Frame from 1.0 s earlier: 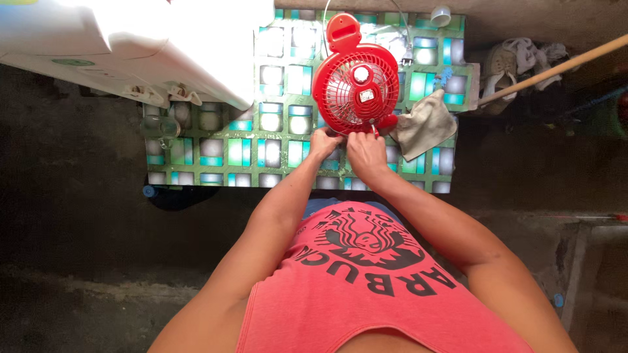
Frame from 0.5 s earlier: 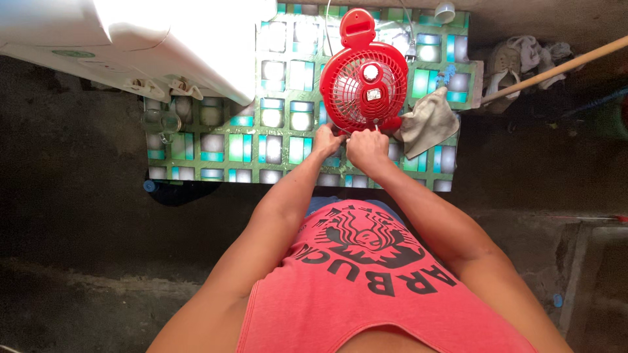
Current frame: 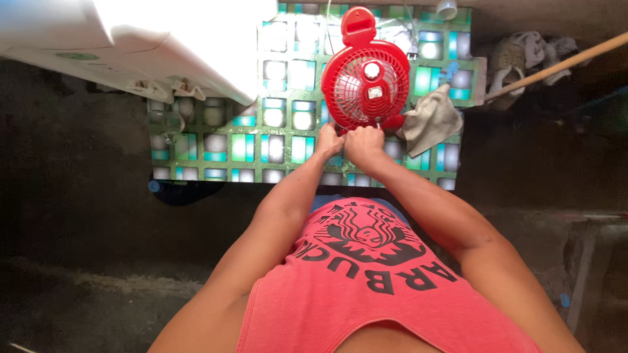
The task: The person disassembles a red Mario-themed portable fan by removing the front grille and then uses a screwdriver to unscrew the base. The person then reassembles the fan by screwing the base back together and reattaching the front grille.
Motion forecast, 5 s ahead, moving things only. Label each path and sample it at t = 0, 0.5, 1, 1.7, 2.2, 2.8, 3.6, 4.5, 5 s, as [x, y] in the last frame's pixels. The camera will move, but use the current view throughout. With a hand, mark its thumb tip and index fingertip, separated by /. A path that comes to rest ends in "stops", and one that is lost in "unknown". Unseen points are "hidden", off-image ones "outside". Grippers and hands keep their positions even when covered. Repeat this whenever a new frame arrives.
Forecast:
red portable fan: [365, 83] [364, 85] [363, 81] [362, 83] [364, 81] [363, 80] [343, 98] [351, 98] [351, 99]
red-handled screwdriver: hidden hidden hidden hidden hidden [356, 132] [392, 125] hidden hidden
left hand: [346, 134]/[339, 128] [348, 132]/[338, 125] [348, 131]/[337, 125] [347, 130]/[337, 124] [349, 129]/[339, 124] [345, 134]/[339, 125] [318, 146]/[310, 137] [348, 117]/[344, 92] [347, 120]/[343, 94]
right hand: [351, 142]/[353, 145] [347, 145]/[349, 142] [348, 138]/[352, 136] [347, 140]/[350, 135] [349, 136]/[353, 130] [362, 123]/[369, 137] [386, 123]/[395, 128] [351, 114]/[357, 86] [351, 115]/[357, 87]

